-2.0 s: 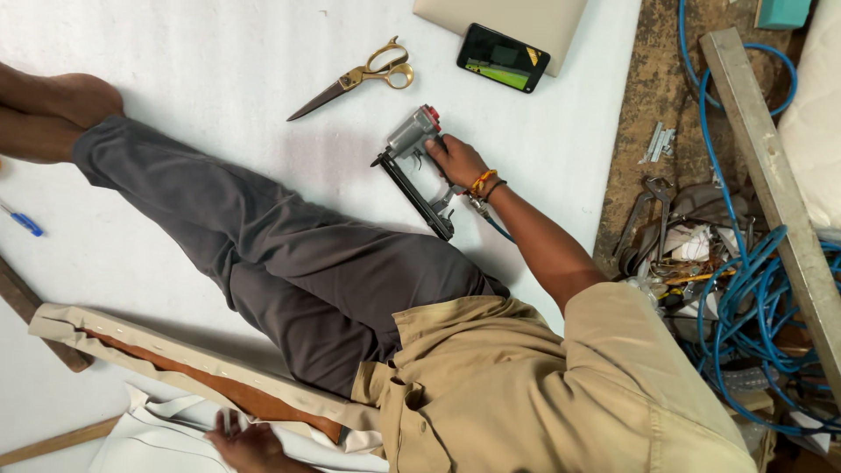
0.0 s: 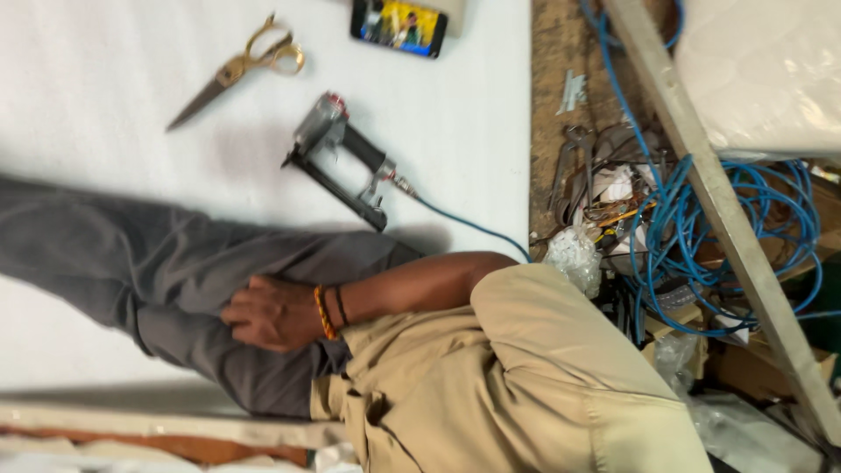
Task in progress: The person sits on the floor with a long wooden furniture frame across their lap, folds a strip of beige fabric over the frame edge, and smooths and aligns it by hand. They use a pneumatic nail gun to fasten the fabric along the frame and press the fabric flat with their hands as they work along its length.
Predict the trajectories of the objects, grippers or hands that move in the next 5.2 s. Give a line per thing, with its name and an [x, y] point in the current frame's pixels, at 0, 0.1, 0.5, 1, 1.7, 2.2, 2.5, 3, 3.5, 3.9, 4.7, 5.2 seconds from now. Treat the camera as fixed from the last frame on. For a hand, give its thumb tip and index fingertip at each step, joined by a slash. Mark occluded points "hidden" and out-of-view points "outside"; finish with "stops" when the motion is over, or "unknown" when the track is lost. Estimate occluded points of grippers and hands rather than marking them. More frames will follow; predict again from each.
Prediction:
long wooden frame wrapped in beige fabric: [145, 440] [145, 440] [145, 440] [145, 440] [151, 410] [68, 361] [159, 248] [161, 256] [126, 269] [127, 273] [153, 256] [151, 266]
right hand: [250, 342]/[245, 333] [258, 342]/[250, 335] [260, 337]/[250, 333] [262, 335]/[254, 328] [252, 321]/[243, 319] [172, 265]/[158, 266] [109, 161]/[117, 180] [90, 190]/[130, 215] [66, 232]/[116, 242] [72, 231]/[128, 246] [91, 211]/[141, 230] [92, 216]/[140, 232]

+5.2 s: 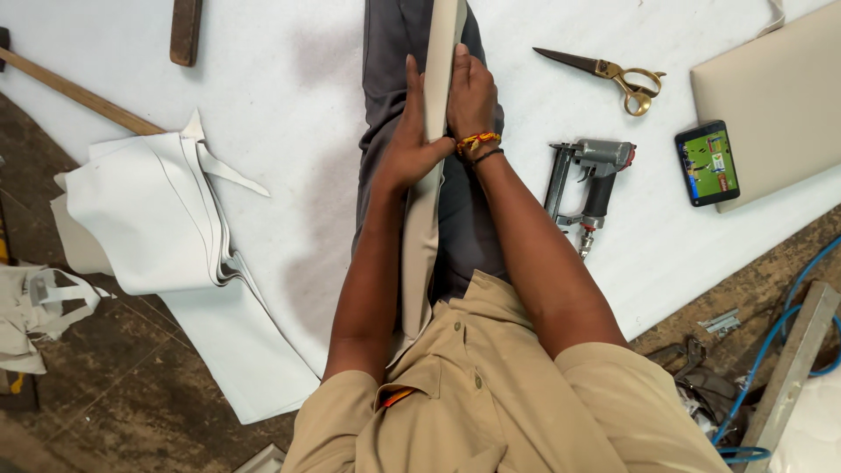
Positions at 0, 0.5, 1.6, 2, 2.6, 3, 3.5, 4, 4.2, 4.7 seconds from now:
gray and red pneumatic nail gun: [585, 181] [585, 181] [585, 181] [582, 184] [588, 139] [502, 67] [500, 67] [484, 82] [485, 78] [575, 146]
left hand: [447, 144]/[415, 60] [441, 143]/[419, 67] [433, 129]/[427, 52] [438, 136]/[428, 57] [443, 134]/[429, 55] [446, 133]/[432, 62] [449, 130]/[434, 64] [446, 129]/[427, 104] [447, 128]/[430, 91] [448, 133]/[386, 76]
right hand: [464, 47]/[449, 81] [458, 47]/[445, 76] [444, 45]/[435, 71] [588, 188]/[613, 194] [576, 171]/[598, 145] [521, 100]/[514, 67] [526, 100]/[521, 70] [515, 111]/[507, 86] [515, 110]/[505, 84] [573, 182]/[594, 152]

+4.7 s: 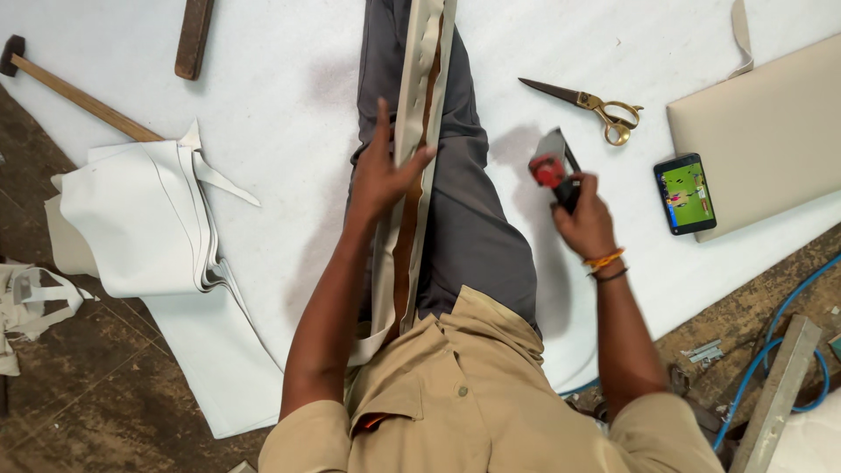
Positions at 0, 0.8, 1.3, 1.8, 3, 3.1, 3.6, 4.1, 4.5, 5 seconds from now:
long wooden frame wrapped in beige fabric: [418, 129] [425, 135] [408, 139] [411, 149] [410, 133] [408, 128] [400, 138] [411, 142] [409, 138] [406, 133]
gray and red pneumatic nail gun: [557, 171] [555, 212] [555, 212] [555, 212] [543, 211] [540, 211] [543, 169] [467, 136] [473, 129] [578, 178]
left hand: [434, 153]/[378, 97] [436, 178]/[406, 116] [424, 176]/[401, 126] [423, 168]/[405, 109] [412, 165]/[424, 120] [413, 164]/[418, 120] [406, 168]/[418, 119] [413, 164]/[414, 142] [413, 164]/[422, 129] [408, 166]/[419, 124]
right hand: [556, 205]/[576, 178] [434, 107]/[437, 127] [417, 117]/[423, 127] [425, 123]/[424, 137] [509, 229]/[533, 219] [506, 243]/[529, 222] [540, 200]/[550, 178] [486, 170]/[484, 146] [489, 164]/[490, 138] [572, 191]/[593, 162]

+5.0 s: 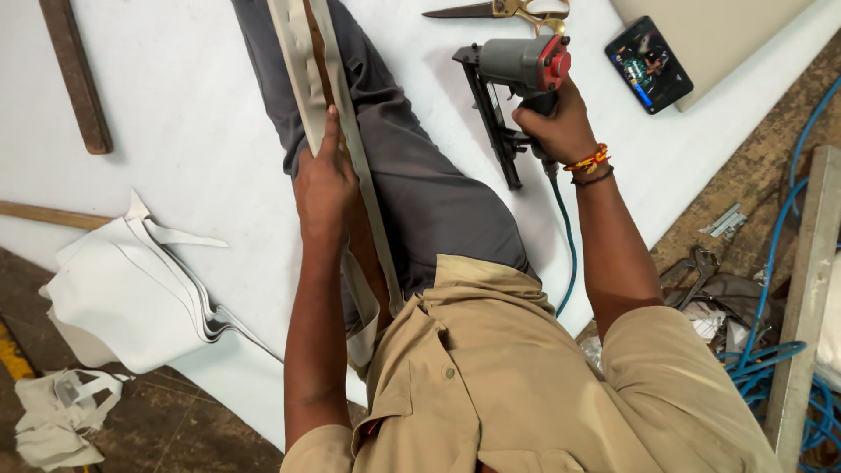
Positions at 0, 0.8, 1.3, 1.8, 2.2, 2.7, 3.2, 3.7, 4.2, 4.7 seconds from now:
gray and red pneumatic nail gun: [515, 95] [566, 95] [618, 12] [473, 86] [300, 66] [253, 85] [259, 89] [261, 87] [323, 82] [424, 73]
left hand: [341, 152]/[331, 106] [368, 149]/[348, 113] [554, 195]/[552, 171] [489, 228]/[472, 224] [371, 270]/[359, 267] [324, 264]/[316, 268] [328, 258]/[320, 264] [312, 265]/[306, 264] [312, 252]/[314, 246] [376, 246]/[371, 240]
right hand: [516, 111]/[527, 70] [574, 99]/[566, 90] outside [488, 62]/[460, 69] [346, 73]/[344, 60] [398, 59]/[396, 55] [359, 40]/[366, 41] [404, 95]/[407, 97] [524, 117]/[533, 110] [687, 180]/[686, 182]

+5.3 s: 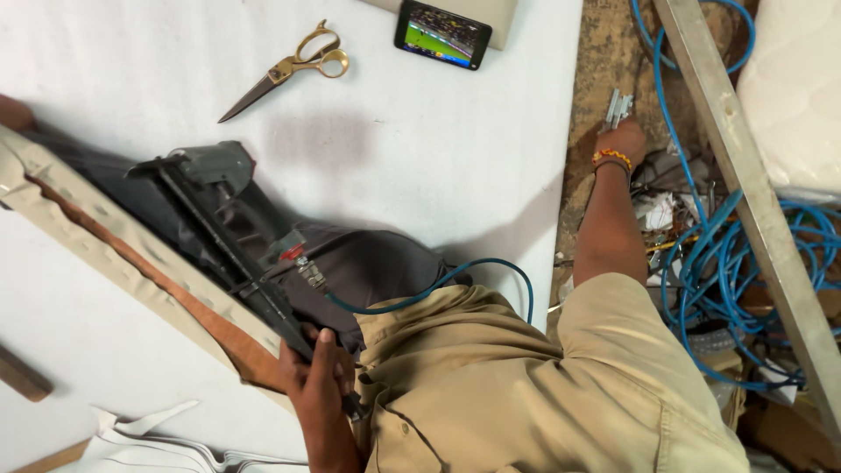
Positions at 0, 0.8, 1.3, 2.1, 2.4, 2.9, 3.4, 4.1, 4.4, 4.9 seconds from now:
gray and red pneumatic nail gun: [230, 217] [309, 166] [332, 145] [329, 145] [324, 115] [330, 131] [330, 134] [326, 124] [328, 122] [300, 154]
strip of metal staples: [614, 110] [423, 138] [384, 137] [324, 135] [346, 128] [382, 116] [339, 134] hidden hidden hidden
left hand: [327, 333]/[317, 333] [372, 243]/[366, 249] [406, 229]/[399, 234] [407, 224]/[399, 231] [401, 170]/[392, 179] [412, 220]/[401, 217] [412, 224]/[401, 221] [412, 210]/[399, 205] [396, 206]/[383, 192] [315, 284]/[329, 264]
right hand: [610, 120]/[619, 121] [443, 160]/[439, 147] [339, 173]/[340, 170] [380, 141]/[378, 123] [412, 131]/[398, 117] [383, 117]/[377, 109] [337, 140]/[331, 131] [362, 114]/[360, 102] [363, 123]/[360, 142] [322, 135]/[317, 153]

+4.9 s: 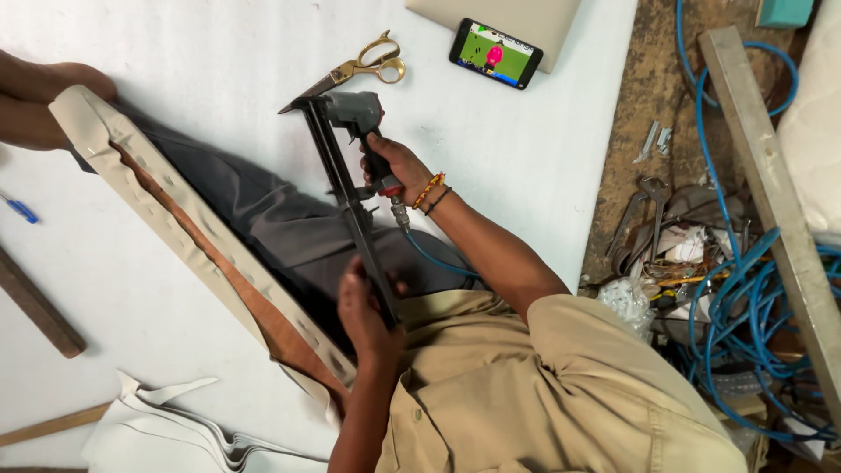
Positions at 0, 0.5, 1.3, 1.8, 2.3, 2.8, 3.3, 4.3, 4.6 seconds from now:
long wooden frame wrapped in beige fabric: [204, 243] [204, 243] [204, 243] [215, 245] [210, 266] [235, 255] [219, 251] [214, 229] [226, 229]
gray and red pneumatic nail gun: [351, 151] [312, 173] [374, 156] [371, 162] [376, 155] stops
left hand: [348, 276]/[363, 258] [232, 298]/[261, 250] [188, 349]/[204, 334] [237, 351]/[246, 321] [328, 328]/[253, 301] [334, 310]/[258, 289] [322, 318]/[254, 293] [262, 238]/[201, 207] [267, 242]/[208, 203]
right hand: [371, 136]/[364, 152] [338, 176]/[334, 167] [376, 149]/[387, 147] [377, 156]/[394, 144] [355, 183]/[350, 174] [269, 202]/[264, 203] [217, 197]/[241, 209] [220, 186]/[239, 201] [232, 178]/[247, 193]

